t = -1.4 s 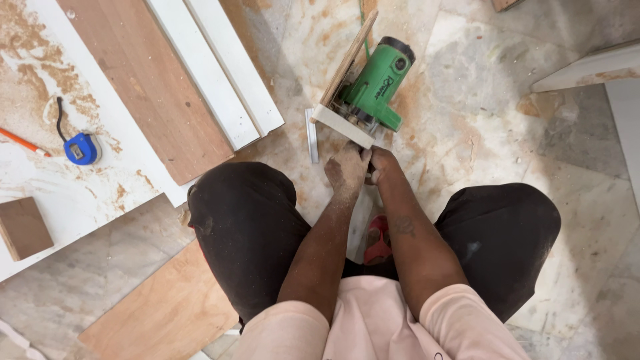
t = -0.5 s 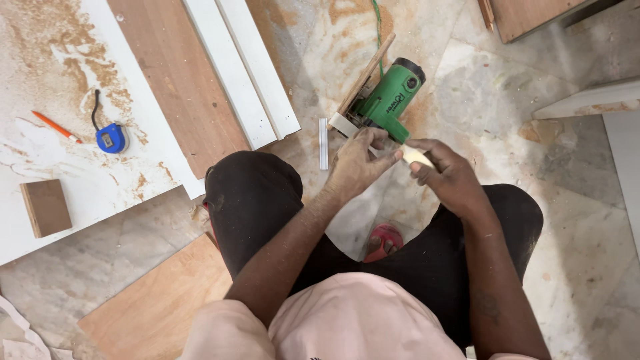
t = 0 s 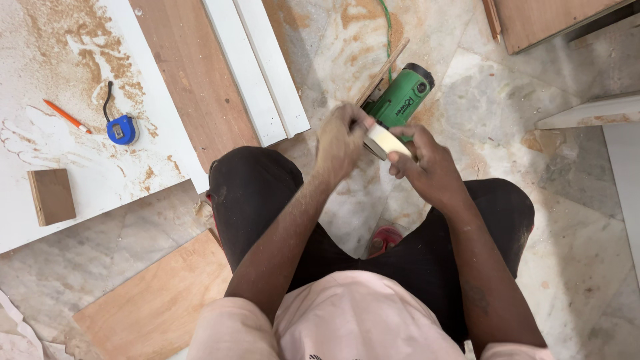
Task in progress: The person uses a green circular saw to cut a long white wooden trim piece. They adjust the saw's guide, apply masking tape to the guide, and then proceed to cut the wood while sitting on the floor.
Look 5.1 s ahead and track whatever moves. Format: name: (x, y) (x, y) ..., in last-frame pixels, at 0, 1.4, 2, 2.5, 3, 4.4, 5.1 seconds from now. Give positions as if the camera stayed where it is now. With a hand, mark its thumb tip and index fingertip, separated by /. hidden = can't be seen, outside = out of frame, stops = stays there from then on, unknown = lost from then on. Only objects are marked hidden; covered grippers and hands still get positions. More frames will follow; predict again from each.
roll of masking tape: (388, 145) (402, 149) (404, 163) (400, 165) (397, 165) (394, 190) (389, 185)
left hand: (364, 119)/(361, 120) (356, 119)/(353, 103) (353, 117)/(351, 106) (352, 119)/(346, 107) (399, 159)/(364, 155) (388, 175)/(377, 170) (376, 172)/(373, 172)
right hand: (391, 151)/(395, 133) (407, 143)/(408, 136) (400, 156)/(399, 154) (395, 155)/(396, 154) (392, 153)/(390, 153) (394, 182)/(400, 174) (384, 193)/(387, 185)

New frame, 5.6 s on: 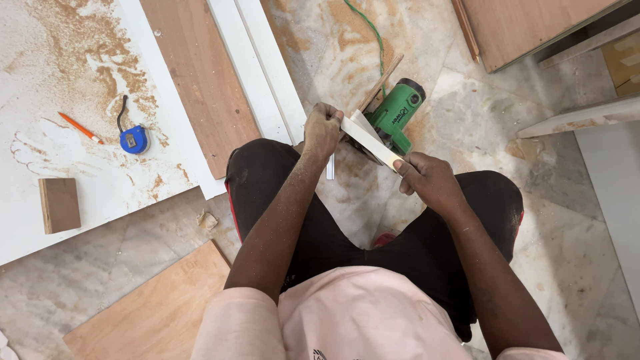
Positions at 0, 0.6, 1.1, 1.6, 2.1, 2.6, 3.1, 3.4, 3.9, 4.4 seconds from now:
roll of masking tape: (398, 166) (395, 171) (414, 187) (394, 179) (394, 178) (393, 178) hidden hidden hidden hidden
left hand: (341, 112)/(337, 116) (342, 117)/(336, 114) (354, 121)/(349, 125) (356, 122)/(349, 125) (356, 122)/(350, 125) (356, 122)/(349, 124) (376, 156)/(387, 157) (390, 172)/(391, 164) (388, 173)/(393, 163) (387, 170)/(388, 160)
right hand: (396, 163)/(399, 176) (392, 169)/(394, 181) (406, 175)/(408, 188) (388, 169)/(389, 178) (388, 168)/(389, 176) (387, 168)/(386, 174) (387, 166)/(388, 170) (394, 161)/(389, 154) (391, 162)/(387, 159) (396, 162)/(391, 163)

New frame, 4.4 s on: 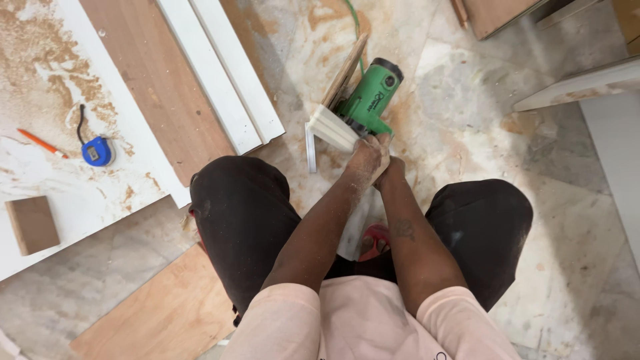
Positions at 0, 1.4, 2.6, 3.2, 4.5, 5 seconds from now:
green circular saw: (358, 103) (358, 103) (360, 104) (362, 106) (336, 94) (321, 127)
left hand: (370, 159)/(370, 147) (364, 158)/(366, 154) (295, 95)/(280, 92) (328, 51)/(323, 79) (295, 50)/(289, 67) (269, 33)/(282, 53)
right hand: (382, 147)/(378, 147) (374, 161)/(369, 152) (377, 137)/(383, 121) (376, 138)/(384, 124) (385, 117)/(394, 100) (390, 144)/(396, 126)

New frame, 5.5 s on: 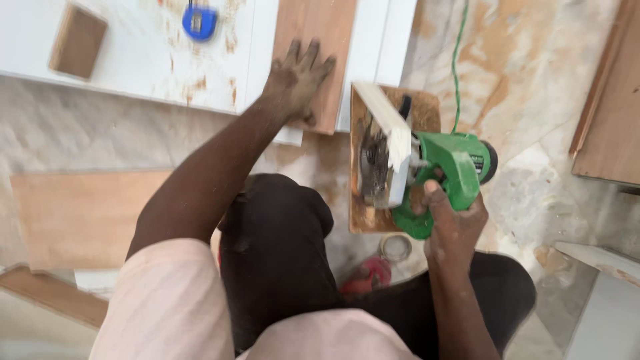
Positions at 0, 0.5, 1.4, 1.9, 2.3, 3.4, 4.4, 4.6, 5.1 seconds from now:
green circular saw: (418, 162) (388, 151) (353, 152) (356, 153) (360, 153) (358, 150) (360, 140) (363, 137) (363, 131)
left hand: (311, 129)/(332, 56) (310, 120)/(333, 47) (323, 87)/(339, 42) (324, 90)/(341, 43) (322, 93)/(343, 42) (323, 96)/(345, 43) (321, 99)/(349, 44) (326, 88)/(347, 44) (325, 81)/(346, 43)
right hand: (429, 185)/(436, 174) (380, 183)/(401, 164) (361, 179)/(365, 177) (361, 179)/(370, 170) (364, 181)/(372, 173) (365, 176)/(373, 166) (368, 167)/(375, 155) (371, 164)/(379, 155) (371, 159)/(377, 148)

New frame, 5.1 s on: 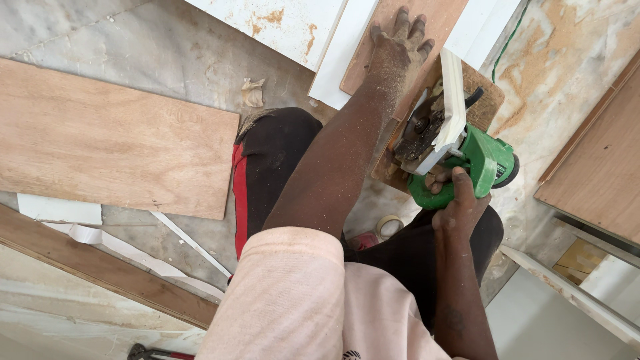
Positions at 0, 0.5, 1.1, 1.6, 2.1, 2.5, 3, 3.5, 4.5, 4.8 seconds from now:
green circular saw: (452, 141) (453, 142) (449, 148) (453, 141) (460, 132) (468, 120) (483, 99) (495, 84) (521, 60) (526, 48)
left hand: (395, 65)/(433, 35) (390, 72)/(432, 36) (389, 81)/(434, 29) (388, 78)/(433, 28) (392, 70)/(428, 30) (392, 76)/(431, 31) (398, 75)/(431, 32) (400, 75)/(429, 32) (390, 82)/(428, 32) (392, 80)/(429, 32)
right hand: (457, 171)/(458, 160) (455, 177)/(455, 172) (451, 182)/(453, 177) (455, 172)/(460, 168) (460, 166)/(464, 162) (469, 154)/(470, 149) (483, 133)/(485, 129) (493, 115)/(496, 112) (519, 75)/(515, 76) (523, 66)/(519, 66)

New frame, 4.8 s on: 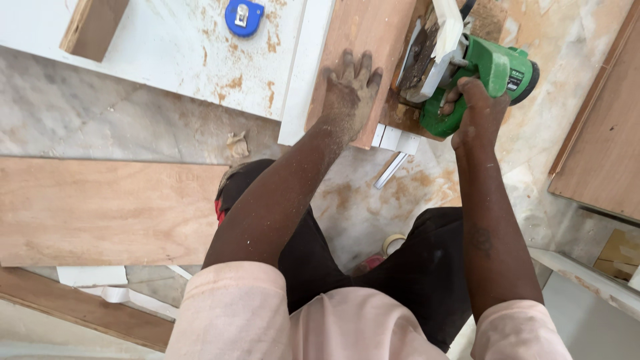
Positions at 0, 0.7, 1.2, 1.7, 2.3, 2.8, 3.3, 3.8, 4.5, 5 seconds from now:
green circular saw: (463, 65) (473, 33) (473, 27) (479, 23) (482, 11) outside outside outside outside outside
left hand: (353, 112)/(377, 64) (357, 108)/(374, 73) (360, 104)/(370, 74) (362, 100)/(363, 84) (383, 117)/(378, 113) outside outside outside outside outside
right hand: (464, 82)/(461, 82) (460, 71)/(463, 72) (453, 71)/(456, 72) (456, 64)/(459, 64) (460, 52)/(463, 53) (472, 22)/(473, 26) outside outside outside outside

